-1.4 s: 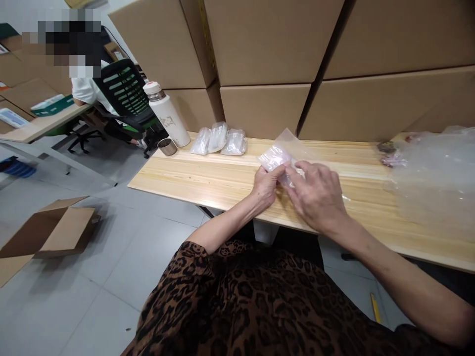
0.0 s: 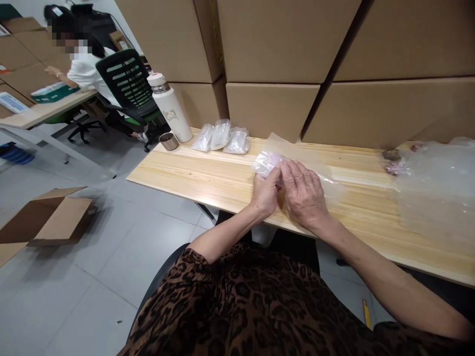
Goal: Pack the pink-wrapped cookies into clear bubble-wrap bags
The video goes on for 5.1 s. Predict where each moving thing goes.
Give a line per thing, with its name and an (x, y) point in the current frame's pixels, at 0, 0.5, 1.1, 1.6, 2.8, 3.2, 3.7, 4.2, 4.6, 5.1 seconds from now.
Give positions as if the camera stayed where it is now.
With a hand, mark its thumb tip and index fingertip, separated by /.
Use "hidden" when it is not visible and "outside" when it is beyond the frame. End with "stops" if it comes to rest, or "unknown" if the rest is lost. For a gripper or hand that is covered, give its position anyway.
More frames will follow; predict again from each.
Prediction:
clear bag folded around cookies: (286, 163) (292, 167) (274, 165) (296, 166) (221, 125) (229, 135) (231, 139) (222, 130) stops
clear bubble-wrap bag: hidden hidden hidden hidden hidden hidden hidden outside outside (394, 191)
left hand: (282, 161)/(281, 163) (290, 171)/(286, 162) (274, 149)/(270, 145) (304, 168)/(296, 162) (213, 119)/(210, 112) (224, 129)/(228, 126) (232, 134)/(235, 132) (230, 128)/(230, 123) (236, 128)/(233, 118) (290, 171)/(293, 152)
right hand: (284, 187)/(276, 162) (292, 187)/(286, 167) (291, 192)/(293, 189) (309, 167)/(280, 166) (221, 125)/(224, 127) (229, 135)/(229, 135) (242, 144)/(237, 138) (404, 194)/(408, 183) (415, 205)/(409, 199) (331, 213)/(316, 211)

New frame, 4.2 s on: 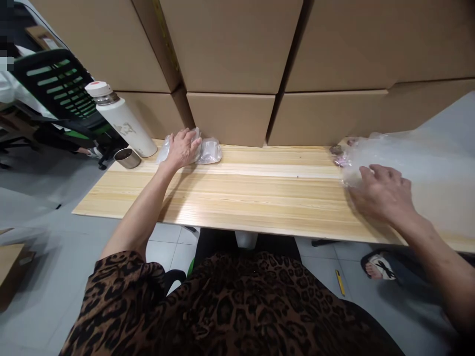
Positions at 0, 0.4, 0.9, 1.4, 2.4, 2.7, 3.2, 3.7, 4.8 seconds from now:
clear bubble-wrap bag: (408, 178) (411, 183) (346, 186) (274, 211) (264, 208) stops
pink-wrapped cookie: (341, 160) (341, 160) (341, 160) (339, 160) (274, 176) (255, 187) stops
brown cookie in clear wrapper: (336, 150) (336, 150) (336, 150) (336, 150) (336, 150) (337, 149) (337, 146) (243, 183) (242, 185)
pink-wrapped cookie: (352, 141) (352, 141) (352, 141) (352, 141) (352, 141) (352, 141) (352, 141) (352, 141) (348, 157)
left hand: (198, 140)/(197, 134) (205, 140)/(200, 129) (263, 179)/(263, 159) (221, 197)/(229, 188) (219, 195)/(224, 178) (220, 194)/(224, 178) (221, 194)/(223, 177) (219, 194)/(221, 176) (217, 197)/(219, 174)
right hand: (351, 183)/(351, 174) (359, 191)/(354, 186) (304, 212)/(291, 212) (333, 161)/(332, 154) (275, 176)/(270, 174) (307, 150)/(308, 152) (329, 145)/(330, 153) (255, 187)/(250, 171) (342, 158)/(342, 160)

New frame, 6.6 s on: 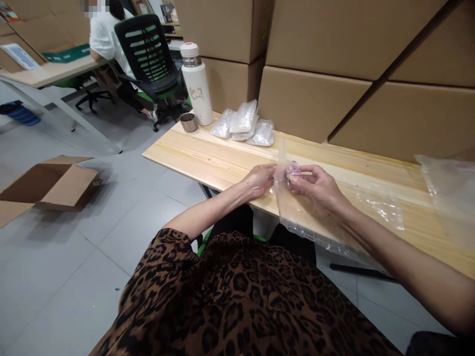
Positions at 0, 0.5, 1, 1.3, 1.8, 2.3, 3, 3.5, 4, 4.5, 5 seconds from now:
clear bubble-wrap bag: (327, 201) (320, 191) (311, 181) (314, 181) (318, 185) (323, 182) (318, 183) (310, 169) (315, 165) (299, 172) (301, 171)
pink-wrapped cookie: (295, 172) (303, 179) hidden hidden hidden hidden hidden hidden hidden hidden hidden
left hand: (281, 170)/(286, 168) (297, 163)/(298, 164) (304, 170)/(297, 163) (304, 173)/(299, 169) (303, 164)/(301, 169) (306, 168)/(301, 169) (314, 166)/(313, 166) (307, 153)/(314, 158) (311, 159)/(314, 157) (303, 161)/(299, 160) (308, 160)/(296, 157)
right hand: (286, 176)/(296, 172) (297, 170)/(294, 179) (296, 169)/(303, 171) (302, 168)/(303, 176) (304, 174)/(314, 182) (302, 181)/(301, 165) (312, 185)/(308, 177) (294, 192)/(305, 162) (317, 179)/(313, 164) (301, 186)/(304, 167) (312, 189)/(331, 163)

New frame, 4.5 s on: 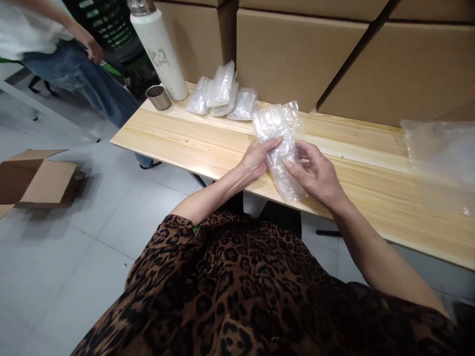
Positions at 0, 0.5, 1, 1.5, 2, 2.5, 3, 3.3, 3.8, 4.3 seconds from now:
clear bubble-wrap bag: (281, 148) (284, 146) (278, 135) (278, 109) (307, 133) (299, 127) (288, 121) (286, 122) (281, 123) (281, 122)
left hand: (285, 136)/(281, 135) (290, 134)/(278, 131) (286, 135)/(278, 134) (290, 118)/(279, 107) unknown
right hand: (281, 163)/(287, 142) (293, 166)/(316, 135) (271, 177)/(274, 152) (287, 181)/(286, 168) (331, 140)/(292, 133) (292, 141)/(300, 129) (284, 127)/(293, 118) (284, 123)/(290, 118) (287, 129)/(282, 122) (285, 132)/(281, 122)

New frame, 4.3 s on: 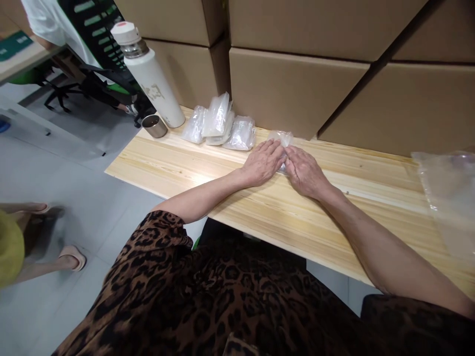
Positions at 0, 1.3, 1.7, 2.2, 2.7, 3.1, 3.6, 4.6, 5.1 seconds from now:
left hand: (283, 157)/(282, 148) (281, 165)/(277, 157) (280, 155)/(278, 152) (281, 158)/(277, 158) (283, 158)/(277, 161) (290, 157)/(279, 160) (292, 159)/(280, 163) (286, 157)/(290, 150) (285, 157)/(286, 155)
right hand: (285, 161)/(281, 148) (285, 166)/(277, 156) (294, 158)/(288, 147) (305, 153)/(297, 146) (303, 156)/(298, 148) (302, 156)/(296, 148) (303, 155)/(296, 147) (303, 146)/(291, 141) (302, 151)/(292, 145)

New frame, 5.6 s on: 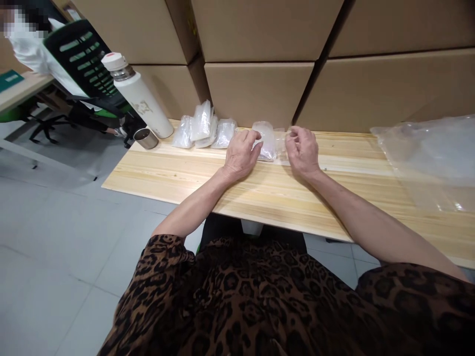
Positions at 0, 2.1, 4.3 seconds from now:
clear bubble-wrap bag: (264, 140) (261, 167) (205, 126)
left hand: (260, 142)/(259, 140) (262, 174)/(273, 163) (215, 138)/(204, 123)
right hand: (287, 137)/(285, 133) (365, 112)/(357, 115) (286, 116)/(283, 120)

